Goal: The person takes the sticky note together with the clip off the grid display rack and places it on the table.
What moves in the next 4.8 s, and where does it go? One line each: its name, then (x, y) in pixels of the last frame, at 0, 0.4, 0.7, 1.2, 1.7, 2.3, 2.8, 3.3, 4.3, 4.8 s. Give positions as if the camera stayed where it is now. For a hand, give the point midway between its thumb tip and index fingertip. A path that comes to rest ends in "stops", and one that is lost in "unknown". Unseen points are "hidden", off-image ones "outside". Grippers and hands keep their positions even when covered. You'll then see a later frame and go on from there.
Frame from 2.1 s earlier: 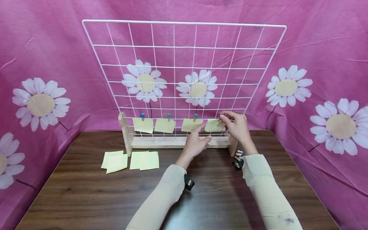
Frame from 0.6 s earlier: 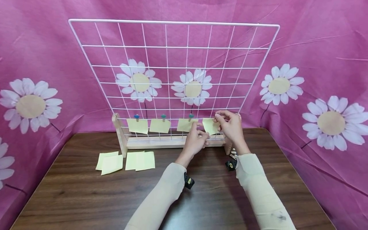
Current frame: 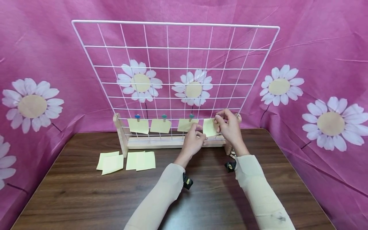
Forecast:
yellow sticky note: (210, 127) (209, 128) (208, 129) (204, 131) (202, 133) (198, 134) (192, 136) (186, 139) (175, 144) (170, 146)
small wooden clip with dark blue heart: (216, 120) (216, 120) (216, 120) (217, 120) (220, 120) (223, 123) (225, 126) (228, 131) (235, 140) (236, 144)
left hand: (209, 133) (206, 135) (203, 137) (199, 139) (196, 140) (192, 141) (187, 144) (181, 148) (170, 154) (165, 155)
right hand: (220, 116) (221, 116) (221, 116) (223, 114) (224, 115) (227, 120) (229, 122) (233, 129) (241, 137) (244, 142)

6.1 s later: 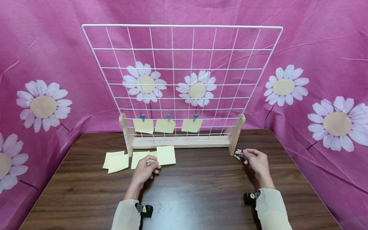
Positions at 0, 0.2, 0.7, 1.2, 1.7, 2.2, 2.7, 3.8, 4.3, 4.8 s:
left hand: (161, 164) (161, 164) (162, 164) (161, 164) (161, 163) (162, 161) (167, 157) (180, 140) (184, 133) (186, 132)
right hand: (249, 152) (249, 153) (248, 155) (247, 155) (247, 151) (241, 147) (232, 145) (214, 124) (205, 119) (200, 116)

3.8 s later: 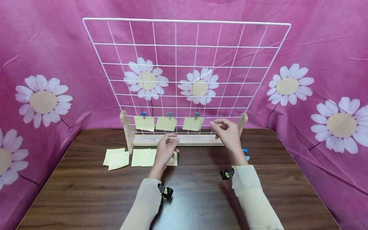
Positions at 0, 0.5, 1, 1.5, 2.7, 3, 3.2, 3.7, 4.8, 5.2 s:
yellow sticky note: (193, 124) (193, 124) (193, 124) (193, 124) (192, 127) (192, 129) (191, 129) (186, 131) (180, 142) (180, 144)
small wooden clip with teal heart: (197, 116) (197, 116) (197, 116) (197, 115) (197, 117) (198, 118) (200, 117) (206, 119) (229, 135) (234, 140)
left hand: (182, 138) (185, 132) (188, 131) (188, 130) (189, 132) (188, 134) (186, 136) (182, 139) (175, 149) (175, 151)
right hand: (216, 123) (207, 118) (202, 114) (200, 113) (200, 114) (201, 114) (203, 112) (213, 115) (235, 132) (241, 139)

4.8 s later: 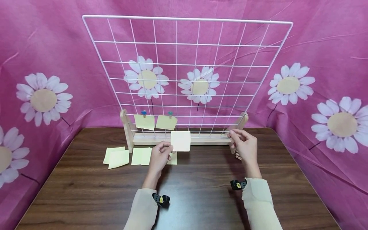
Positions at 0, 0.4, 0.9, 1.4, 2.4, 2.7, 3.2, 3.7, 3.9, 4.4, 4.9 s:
yellow sticky note: (181, 141) (180, 143) (180, 148) (182, 151) (182, 154) stops
small wooden clip with teal heart: (229, 134) (234, 139) (239, 141) (242, 145) (243, 151) (242, 151) (242, 151) hidden hidden hidden hidden
left hand: (175, 147) (175, 150) (175, 154) (176, 157) (178, 160) (177, 160) (177, 160) (173, 157) (172, 155) (169, 151) (166, 145)
right hand: (235, 131) (241, 138) (246, 141) (249, 145) (251, 152) (250, 153) (250, 151) (244, 143) (239, 143) (228, 141) (216, 135)

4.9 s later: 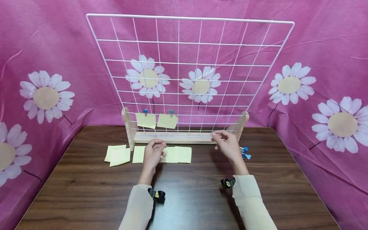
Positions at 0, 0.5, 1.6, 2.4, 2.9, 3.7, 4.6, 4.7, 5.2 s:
yellow sticky note: (167, 121) (167, 121) (167, 121) (166, 122) (167, 123) (169, 126) (173, 130) (174, 130) (178, 132)
small wooden clip with teal heart: (171, 112) (171, 112) (171, 112) (172, 112) (172, 114) (175, 114) (185, 119) (186, 119) (196, 122)
left hand: (167, 144) (165, 137) (165, 129) (163, 128) (162, 127) (163, 131) (167, 135) (168, 135) (173, 140)
right hand: (217, 134) (204, 128) (180, 116) (173, 111) (173, 111) (177, 110) (190, 115) (191, 116) (201, 119)

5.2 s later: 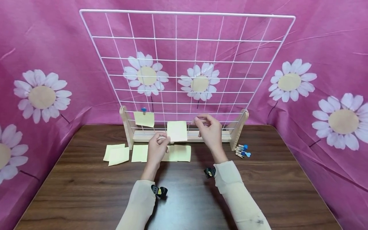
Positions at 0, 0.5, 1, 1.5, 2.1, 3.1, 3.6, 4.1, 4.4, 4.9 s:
yellow sticky note: (177, 131) (180, 133) (183, 137) (184, 140) (187, 143) (191, 151) stops
small wooden clip with teal heart: (195, 121) (206, 124) (213, 129) (223, 133) (233, 136) (240, 145) (241, 150) stops
left hand: (172, 138) (174, 141) (177, 144) (179, 146) (182, 150) (186, 158) stops
right hand: (199, 118) (214, 121) (221, 126) (229, 130) (239, 135) (249, 145) (248, 150) stops

